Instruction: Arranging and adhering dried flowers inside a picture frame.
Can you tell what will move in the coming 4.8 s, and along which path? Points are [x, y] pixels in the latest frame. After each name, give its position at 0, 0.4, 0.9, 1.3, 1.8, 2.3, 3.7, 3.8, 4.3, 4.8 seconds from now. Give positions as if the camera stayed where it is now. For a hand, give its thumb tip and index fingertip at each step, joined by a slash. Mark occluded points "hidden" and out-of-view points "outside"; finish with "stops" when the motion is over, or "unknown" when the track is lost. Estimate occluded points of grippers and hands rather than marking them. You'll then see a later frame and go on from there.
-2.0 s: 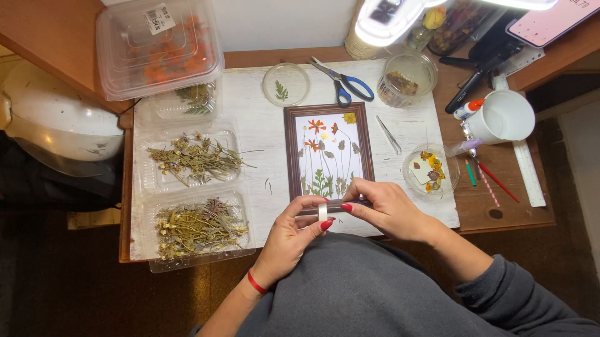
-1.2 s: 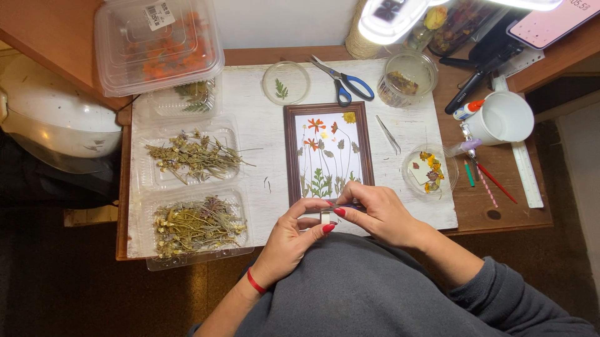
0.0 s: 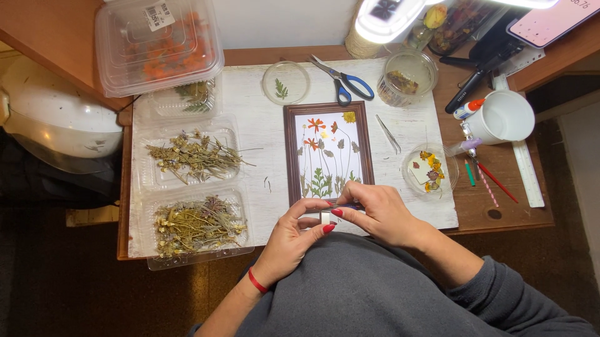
small roll of white tape: [325, 219] [315, 205] [297, 197] [285, 191] [271, 184] stops
purple thread snips: [345, 206] [352, 196] [411, 118] [406, 117] [406, 119] [422, 123] stops
left hand: [330, 227]/[330, 208] [321, 220]/[316, 187] [278, 192]/[272, 163] [280, 190]/[272, 160] [300, 186]/[308, 174] [321, 200]/[333, 189] [317, 204]/[328, 195] stops
right hand: [337, 212]/[344, 204] [347, 204]/[354, 192] [410, 126]/[417, 117] [406, 125]/[411, 115] [412, 126]/[412, 117] [346, 202]/[348, 184] [336, 209]/[338, 193] [337, 210]/[339, 194] stops

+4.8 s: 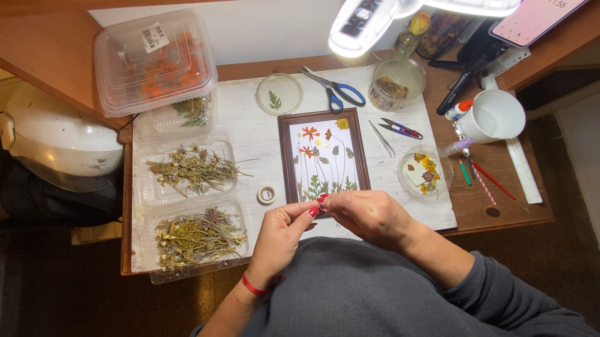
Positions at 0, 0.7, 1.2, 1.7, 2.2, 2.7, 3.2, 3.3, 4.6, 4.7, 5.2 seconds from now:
metal tweezers: [382, 139] [382, 139] [382, 139] [382, 139] [379, 133] [365, 151] [361, 163] [361, 163] [356, 165] [355, 165] [355, 159]
left hand: [312, 212]/[322, 202] [312, 212]/[322, 202] [308, 205]/[318, 193] [306, 203]/[318, 191] [301, 200]/[317, 190] [300, 196]/[314, 178] [301, 197]/[314, 178] [300, 197]/[314, 179] [308, 200]/[319, 181] [307, 200]/[317, 179] [304, 196]/[315, 178]
right hand: [331, 215]/[334, 204] [332, 214]/[335, 206] [357, 169]/[376, 165] [388, 157]/[388, 151] [384, 144]/[391, 144] [354, 161]/[348, 155] [340, 172]/[336, 163] [340, 172]/[337, 164] [341, 178]/[339, 173] [341, 178]/[339, 174] [342, 173]/[341, 165]

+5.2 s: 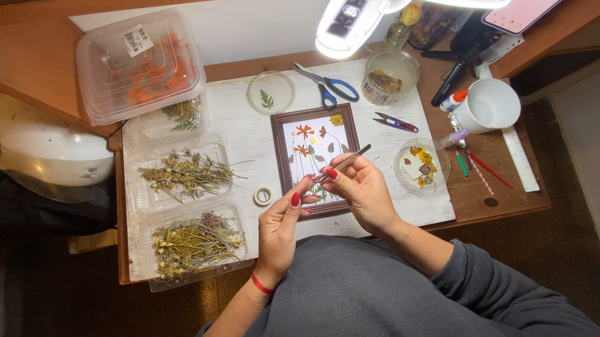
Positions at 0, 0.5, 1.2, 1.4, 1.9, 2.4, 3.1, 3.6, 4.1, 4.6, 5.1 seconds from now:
metal tweezers: [341, 164] [340, 167] [387, 129] [388, 124] [383, 126] [382, 129] [376, 130] [359, 121] [351, 124] stops
left hand: [296, 197]/[307, 178] [298, 197]/[310, 179] [305, 200]/[307, 188] [304, 195]/[305, 188] [329, 158]/[325, 145] [334, 161]/[328, 143] [333, 159]/[329, 147] [332, 157]/[329, 147] [333, 157]/[330, 148] [333, 154]/[331, 152] [335, 152]/[335, 150]
right hand: [335, 172]/[333, 163] [333, 174]/[331, 169] [373, 136]/[375, 132] [378, 129]/[380, 125] [371, 136]/[372, 131] [372, 140]/[372, 136] [370, 141]/[369, 136] [354, 132]/[355, 127] [345, 136]/[350, 128] stops

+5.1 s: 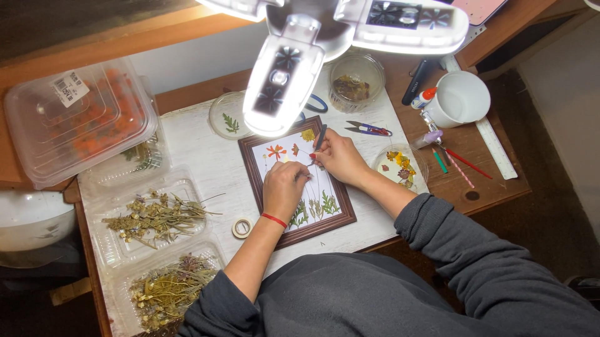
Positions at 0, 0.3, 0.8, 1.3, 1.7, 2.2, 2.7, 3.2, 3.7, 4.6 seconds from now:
metal tweezers: [318, 144] [318, 144] [318, 144] [317, 145] [318, 146] [321, 143] [321, 143] [323, 141] [332, 136] [355, 145]
left hand: [307, 177]/[306, 175] [307, 176]/[307, 174] [308, 176]/[307, 172] [308, 176]/[306, 173] [309, 178]/[306, 172] [308, 178]/[306, 174] [309, 177]/[303, 172] [308, 177]/[302, 165] [308, 178]/[297, 155] [300, 172]/[294, 156]
right hand: [316, 154]/[317, 145] [316, 153]/[319, 145] [316, 153]/[319, 145] [315, 155]/[318, 145] [315, 155]/[318, 145] [316, 153]/[320, 145] [318, 153]/[320, 145] [318, 152]/[319, 144] [325, 145]/[327, 136] [349, 150]/[351, 144]

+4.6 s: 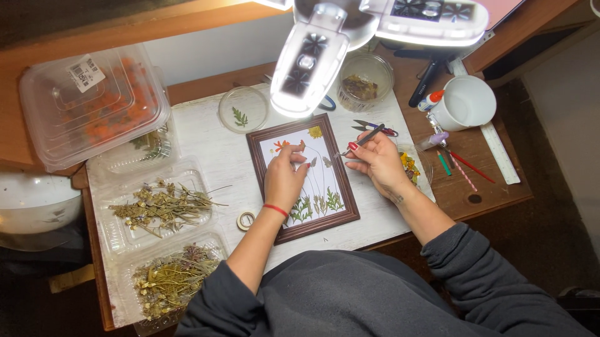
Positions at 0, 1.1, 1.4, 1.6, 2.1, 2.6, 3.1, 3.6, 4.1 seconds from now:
metal tweezers: [362, 141] [337, 139] [331, 140] [328, 139] stops
left hand: [307, 166]/[301, 150] [309, 168]/[305, 157] [309, 168]/[306, 159] [310, 169]/[307, 160] [311, 168]/[307, 159] [312, 168]/[308, 160] [315, 167]/[314, 160] [313, 168]/[312, 156] [316, 169]/[313, 148]
right hand: [356, 146]/[358, 141] [330, 147]/[334, 136] [327, 148]/[331, 137] [322, 148]/[329, 138] [322, 148]/[329, 139] [321, 149]/[330, 142] stops

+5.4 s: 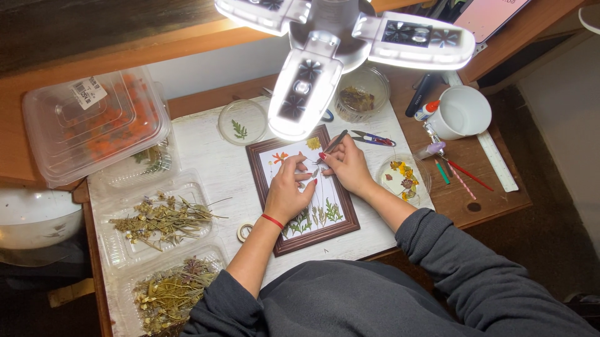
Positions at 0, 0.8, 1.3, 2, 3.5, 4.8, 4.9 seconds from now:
metal tweezers: [330, 147] [323, 155] [322, 156] [359, 175] [322, 165] [312, 165] [312, 165]
left hand: [312, 182]/[304, 158] [313, 182]/[304, 159] [310, 180]/[302, 158] [302, 255]/[299, 241] [299, 255]/[303, 240] [321, 249]/[317, 225] [322, 249]/[317, 225]
right hand: [324, 155]/[330, 147] [318, 161]/[325, 154] [319, 160]/[326, 157] [352, 182]/[356, 173] [314, 179]/[317, 176] [306, 177]/[311, 171] [306, 177]/[311, 171]

